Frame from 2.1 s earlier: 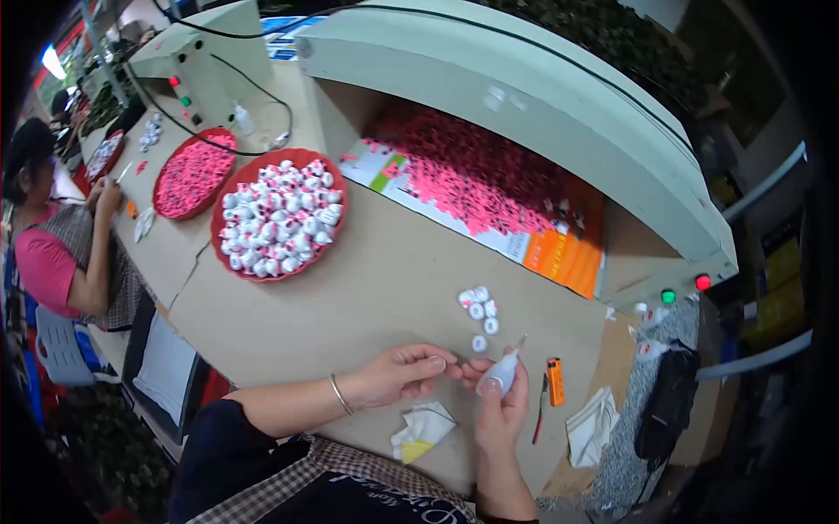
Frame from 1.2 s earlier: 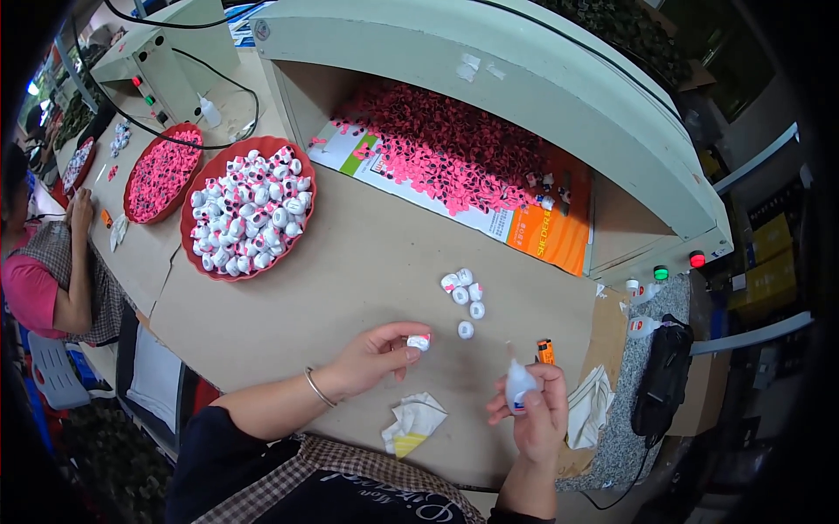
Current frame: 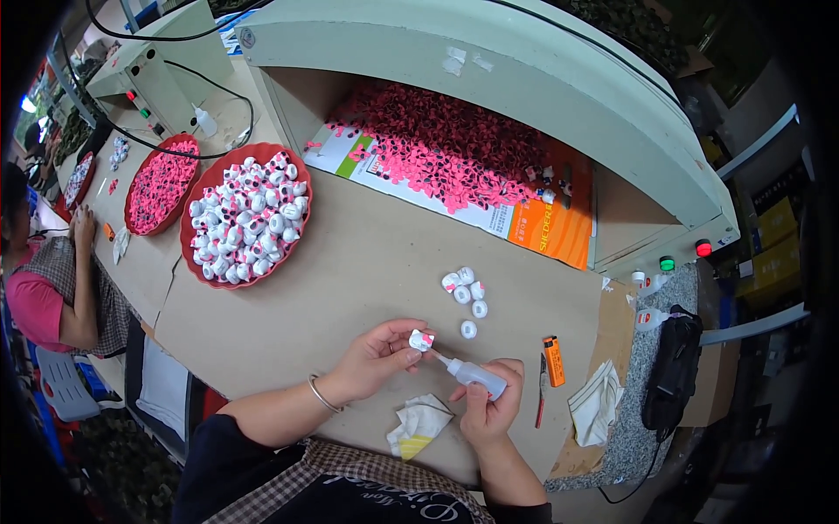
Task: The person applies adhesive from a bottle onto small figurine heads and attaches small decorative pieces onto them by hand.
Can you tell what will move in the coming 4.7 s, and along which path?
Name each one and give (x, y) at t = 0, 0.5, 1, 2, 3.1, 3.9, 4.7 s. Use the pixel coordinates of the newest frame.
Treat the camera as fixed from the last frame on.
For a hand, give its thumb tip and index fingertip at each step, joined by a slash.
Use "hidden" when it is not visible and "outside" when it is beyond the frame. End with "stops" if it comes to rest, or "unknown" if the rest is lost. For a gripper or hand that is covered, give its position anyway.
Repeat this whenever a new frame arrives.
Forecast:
small glue bottle: (478, 379) (481, 379) (483, 379) (476, 379) (489, 394) (485, 377) (460, 422)
white and yellow rag: (418, 426) (418, 426) (418, 426) (418, 426) (418, 426) (418, 426) (427, 400)
right hand: (474, 383)/(486, 367) (474, 383)/(487, 370) (482, 382)/(490, 368) (474, 385)/(482, 369) (477, 407)/(488, 380) (474, 381)/(489, 365) (446, 410)/(450, 390)

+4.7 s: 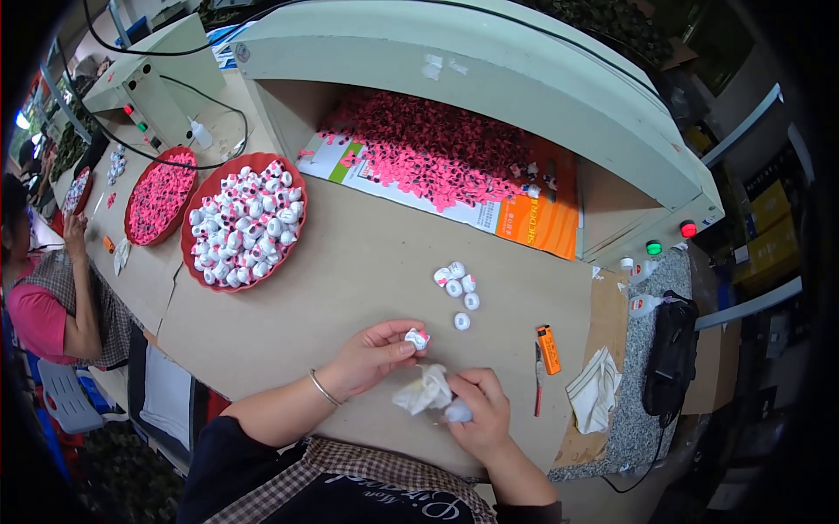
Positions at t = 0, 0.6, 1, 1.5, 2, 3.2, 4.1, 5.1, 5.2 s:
small glue bottle: (458, 410) (503, 332) (474, 201) (517, 215) (520, 212) (467, 365) (472, 361) (511, 357) (517, 364)
white and yellow rag: (423, 390) (415, 413) stops
white figurine head: (417, 338) (410, 331) (410, 333) (413, 336) (415, 340) (427, 355) (419, 347) (393, 349) (390, 347)
white figurine head: (461, 321) (461, 321) (461, 321) (461, 321) (461, 321) (461, 321) (461, 321) (418, 342) (417, 341)
left hand: (404, 345)/(419, 326) (400, 341)/(412, 317) (401, 342)/(412, 322) (408, 349)/(418, 328) (408, 351)/(418, 332) (421, 369)/(435, 344) (408, 349)/(423, 338) stops
right hand: (443, 400)/(445, 380) (481, 327)/(483, 316) (475, 209)/(482, 201) (504, 216)/(513, 206) (505, 218)/(509, 208) (437, 365)/(446, 359) (443, 362)/(450, 350) (489, 369)/(502, 347) (498, 373)/(509, 350)

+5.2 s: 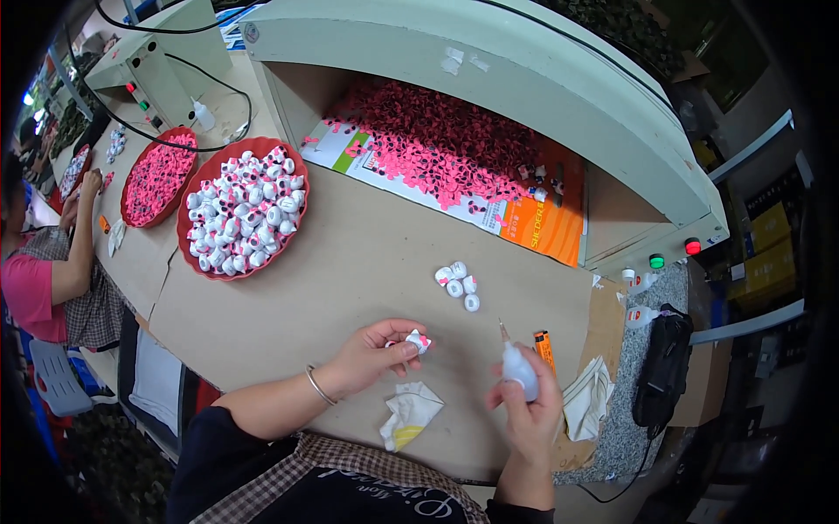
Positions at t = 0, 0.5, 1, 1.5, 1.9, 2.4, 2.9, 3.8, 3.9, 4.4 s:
small glue bottle: (518, 371) (477, 373) (474, 370) (468, 370) (469, 372) (473, 370) (465, 369) (478, 368) (480, 367) (531, 246)
left hand: (412, 348)/(425, 331) (407, 341)/(417, 315) stops
right hand: (498, 378)/(511, 356) (473, 375)/(483, 361) (471, 373)/(480, 363) (464, 373)/(475, 361) (464, 373)/(475, 363) (467, 373)/(477, 362) (461, 371)/(470, 363) (474, 369)/(477, 362) (479, 366)/(482, 359) (514, 247)/(517, 246)

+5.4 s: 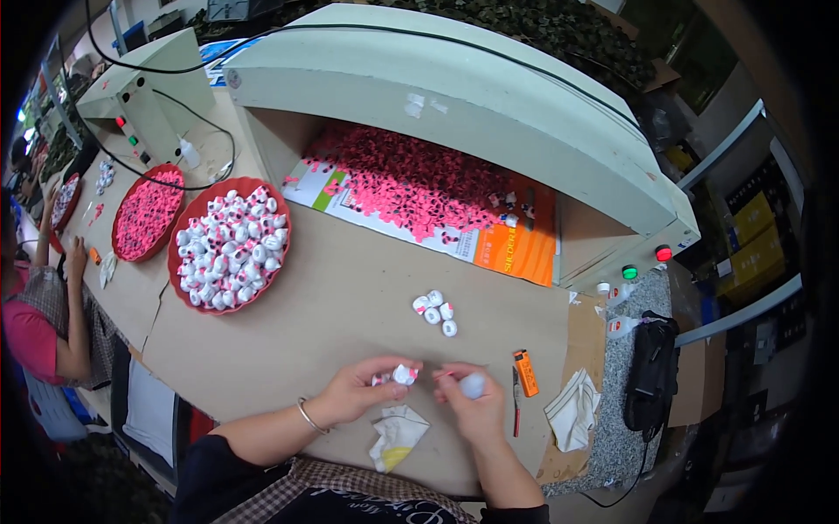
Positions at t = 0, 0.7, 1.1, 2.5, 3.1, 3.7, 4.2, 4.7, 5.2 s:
small glue bottle: (472, 385) (446, 391) (439, 389) (439, 327) (478, 338) (483, 339) (483, 331) (494, 333) (461, 375)
white figurine head: hidden hidden hidden (408, 321) (408, 321) (408, 321) (408, 321) (397, 338) (395, 348)
small pink and black decorative piece: (438, 375) (409, 384) (409, 379) hidden hidden hidden hidden hidden hidden
left hand: (401, 389)/(413, 363) (400, 392)/(411, 366) (397, 386)/(411, 363) (379, 327)/(370, 279) (306, 277)/(305, 236) (228, 238)/(229, 227) (391, 321)/(398, 301) (394, 345)/(404, 327) (388, 362)/(399, 338)
right hand: (438, 379)/(441, 369) (416, 387)/(421, 384) (412, 384)/(416, 376) (427, 334)/(435, 309) (459, 338)/(464, 321) (461, 337)/(469, 321) (473, 335)/(481, 314) (492, 336)/(492, 326) (463, 382)/(469, 366)

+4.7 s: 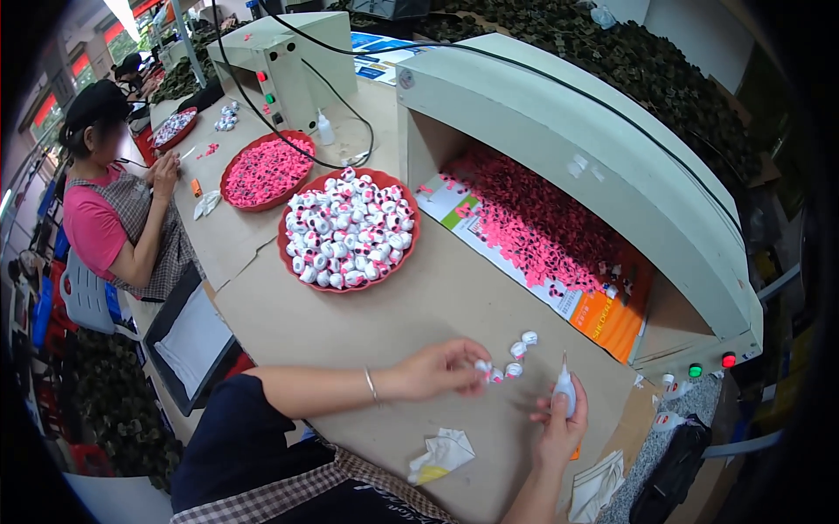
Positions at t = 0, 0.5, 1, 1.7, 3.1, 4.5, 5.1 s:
small glue bottle: (565, 392) (527, 420) (520, 426) (519, 422) (515, 425) (561, 290) (537, 429)
white figurine head: (482, 368) (476, 377) (473, 379) (474, 381) (475, 386) (472, 379) (481, 397)
left hand: (478, 373)/(492, 361) (465, 387)/(482, 368) (464, 388)/(479, 370) (464, 389)/(479, 374) (465, 395)/(481, 377) (464, 390)/(478, 371) (470, 410)/(490, 393)
right hand: (563, 394)/(566, 385) (525, 427)/(536, 413) (518, 427)/(526, 418) (517, 423)/(526, 415) (512, 424)/(521, 416) (562, 293)/(571, 286) (512, 414)/(518, 403)

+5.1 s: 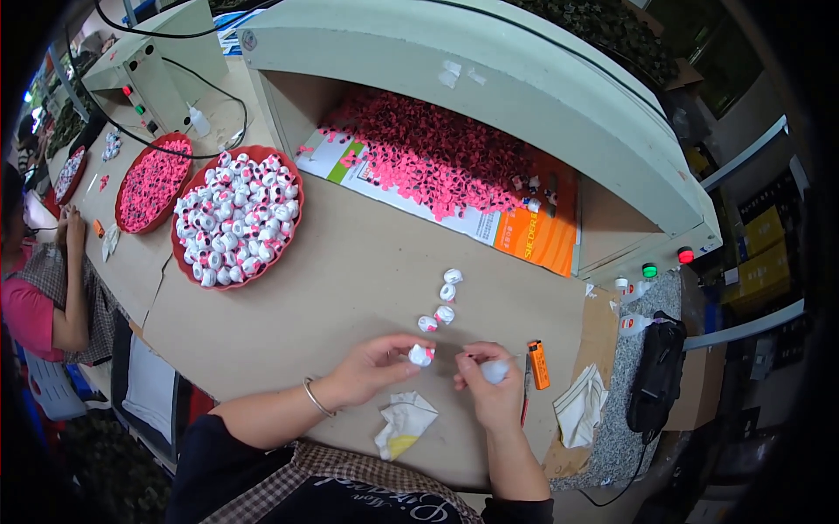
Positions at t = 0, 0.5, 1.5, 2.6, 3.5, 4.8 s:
small glue bottle: (493, 371) (469, 384) (458, 373) (480, 339) (512, 314) (499, 351)
white figurine head: (427, 324) (427, 324) (427, 324) (427, 324) (427, 324) (423, 349)
small pink and black decorative piece: (464, 352) (430, 373) (426, 363) hidden hidden hidden
left hand: (415, 371)/(430, 346) (414, 373)/(429, 348) (413, 365)/(429, 348) (176, 378)/(159, 372) (206, 394)/(196, 385) (424, 360)/(432, 344)
right hand: (461, 362)/(463, 349) (436, 377)/(440, 372) (426, 371)/(432, 359) (447, 337)/(453, 320) (495, 314)/(484, 303) (483, 354)/(496, 333)

